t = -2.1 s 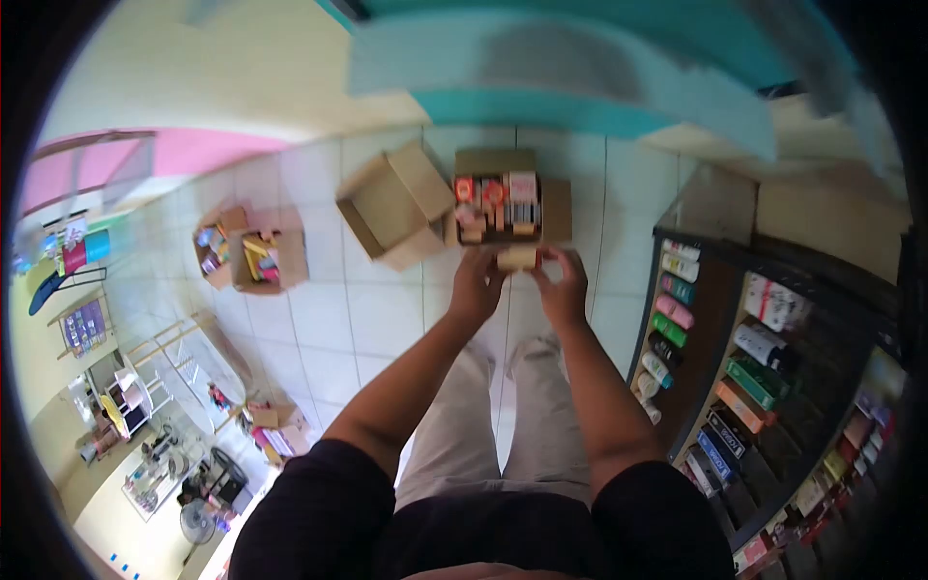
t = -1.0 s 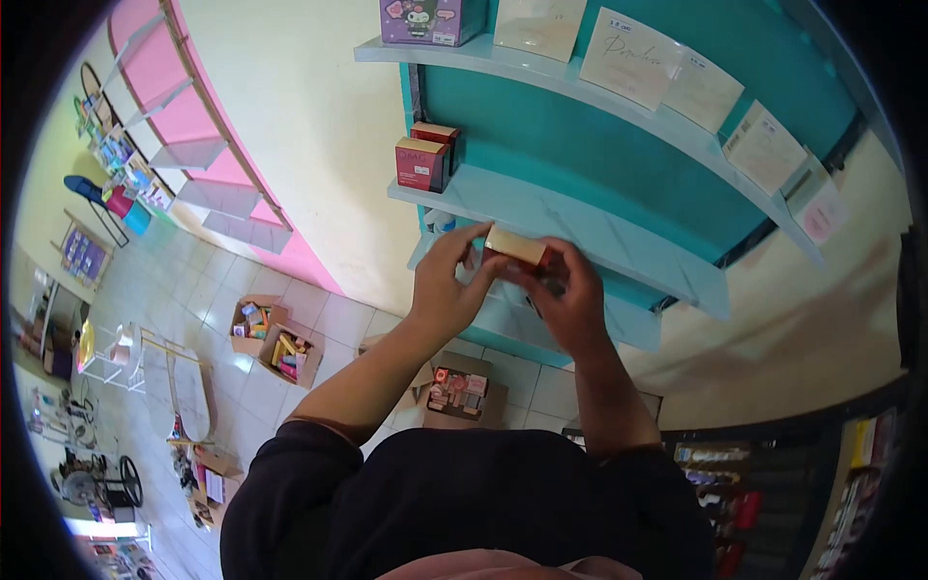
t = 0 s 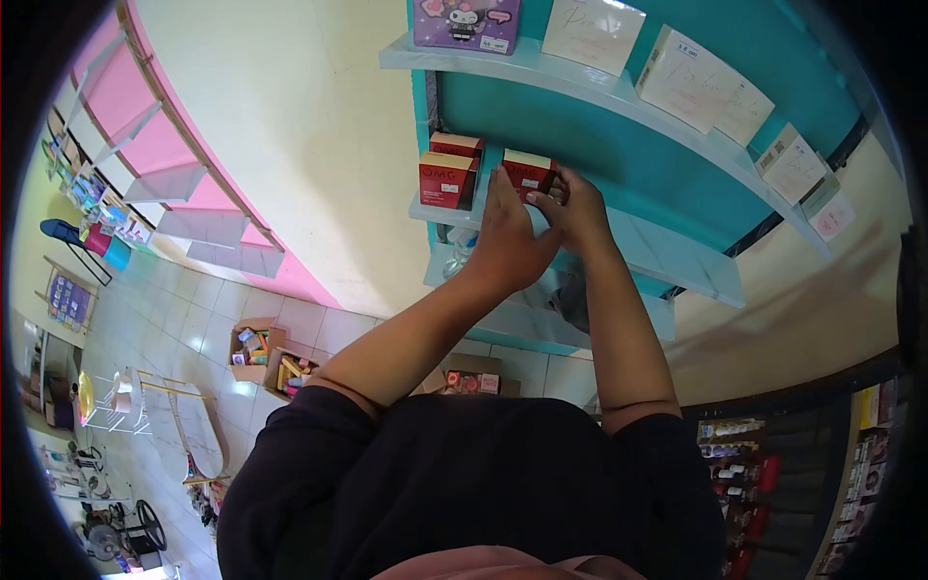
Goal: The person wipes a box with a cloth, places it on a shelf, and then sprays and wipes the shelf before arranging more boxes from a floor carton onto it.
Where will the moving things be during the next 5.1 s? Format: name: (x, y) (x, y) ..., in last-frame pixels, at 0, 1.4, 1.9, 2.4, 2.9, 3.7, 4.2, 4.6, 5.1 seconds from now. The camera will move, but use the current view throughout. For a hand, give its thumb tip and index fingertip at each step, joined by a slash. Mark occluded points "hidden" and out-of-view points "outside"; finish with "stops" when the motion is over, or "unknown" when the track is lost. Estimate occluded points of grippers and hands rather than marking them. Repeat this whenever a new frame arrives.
left hand: (556, 226)/(501, 167) (548, 214)/(507, 169) (547, 239)/(490, 175) (432, 323)/(429, 313) (429, 385)/(425, 383) (490, 460)/(486, 449) (486, 423)/(481, 411) (485, 414)/(481, 407) (485, 413)/(485, 397)
right hand: (530, 198)/(541, 168) (525, 192)/(540, 158) (523, 196)/(539, 158) (560, 334)/(569, 327) (512, 434)/(519, 428) (499, 461)/(498, 456) (488, 419)/(493, 414) (484, 408)/(487, 405) (497, 415)/(505, 404)

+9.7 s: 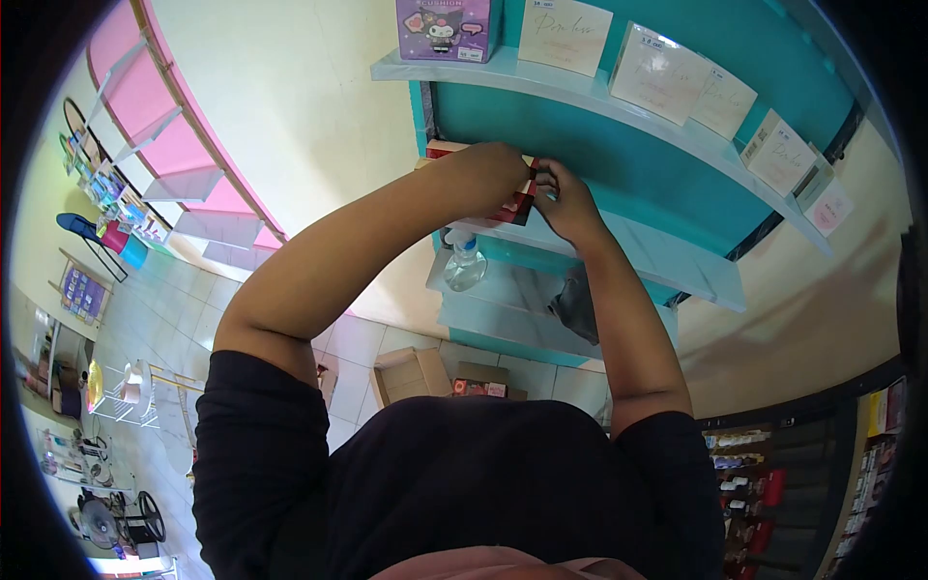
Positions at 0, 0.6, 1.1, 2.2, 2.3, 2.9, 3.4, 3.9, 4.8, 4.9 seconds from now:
red box with gold top: (529, 168) (521, 166) (509, 162) (513, 162) stops
left hand: (499, 202)/(508, 188) (495, 193)/(517, 174) (489, 153)/(498, 141) (497, 274)/(462, 221) (497, 269)/(461, 216) (502, 265)/(474, 211) (474, 182)/(478, 151) (510, 131)/(511, 146) (520, 233)/(497, 209) (522, 240)/(499, 212)
right hand: (530, 191)/(531, 165) (529, 193)/(529, 165) (529, 194)/(529, 167) (526, 227)/(540, 212) (522, 228)/(538, 213) (521, 237)/(534, 226) (585, 182)/(564, 187) (578, 143)/(545, 169) (530, 224)/(548, 211) (528, 224)/(546, 211)

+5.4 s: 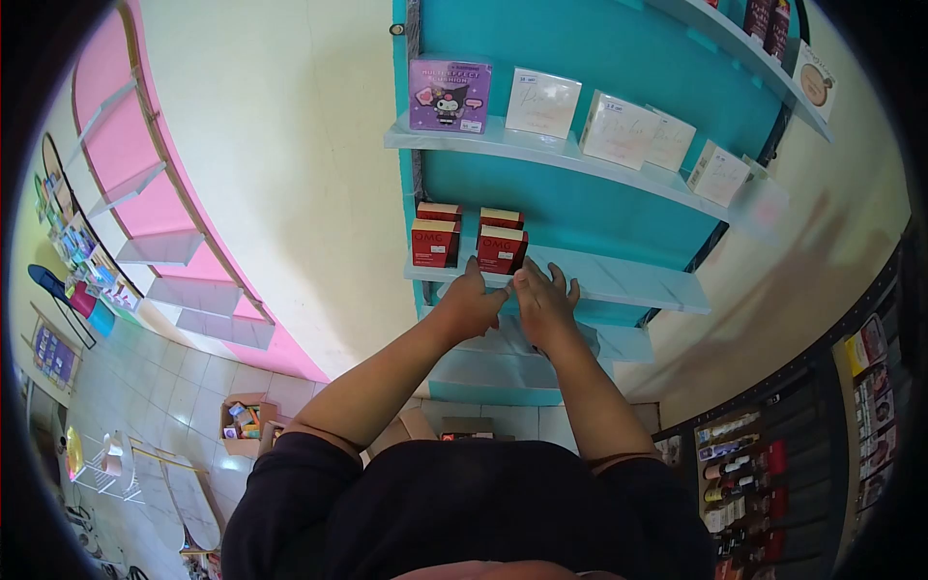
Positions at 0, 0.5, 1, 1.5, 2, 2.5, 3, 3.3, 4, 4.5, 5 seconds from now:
left hand: (509, 289)/(487, 266) (471, 209)/(473, 203) (471, 207)/(480, 209) (477, 209)/(480, 208) (490, 297)/(464, 262) (489, 300)/(468, 260) (490, 301)/(466, 260) (492, 307)/(465, 267) (453, 408)/(447, 370) (373, 534)/(358, 536) (489, 547)/(485, 542)
right hand: (518, 274)/(526, 263) (538, 231)/(537, 207) (523, 233)/(515, 209) (523, 234)/(516, 211) (520, 273)/(528, 265) (519, 275)/(525, 270) (518, 280)/(525, 271) (517, 286)/(523, 274) (509, 409)/(517, 406) (585, 533)/(590, 532) (552, 555)/(556, 551)

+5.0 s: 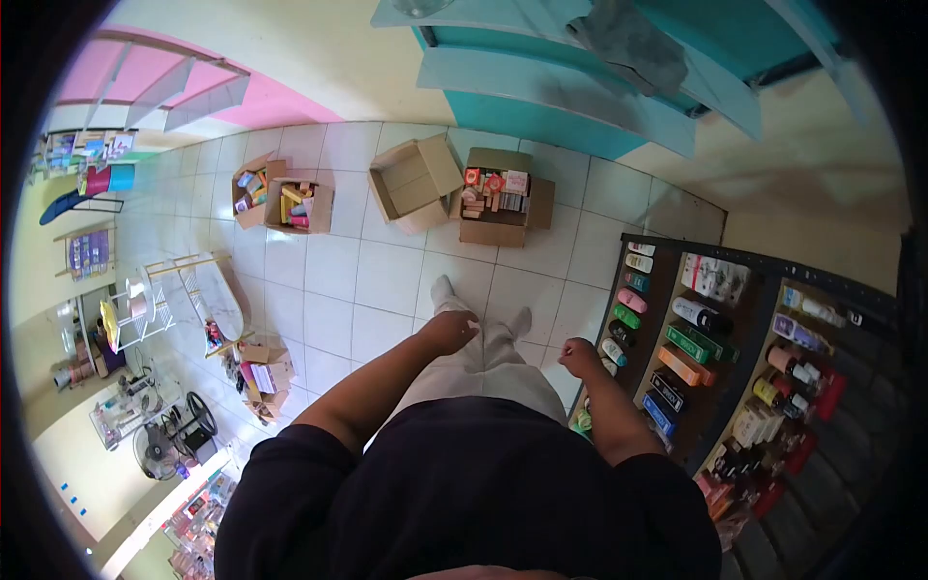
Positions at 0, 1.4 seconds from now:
left hand: (477, 334)/(475, 323) (475, 218)/(470, 207)
right hand: (558, 360)/(565, 355) (499, 230)/(504, 221)

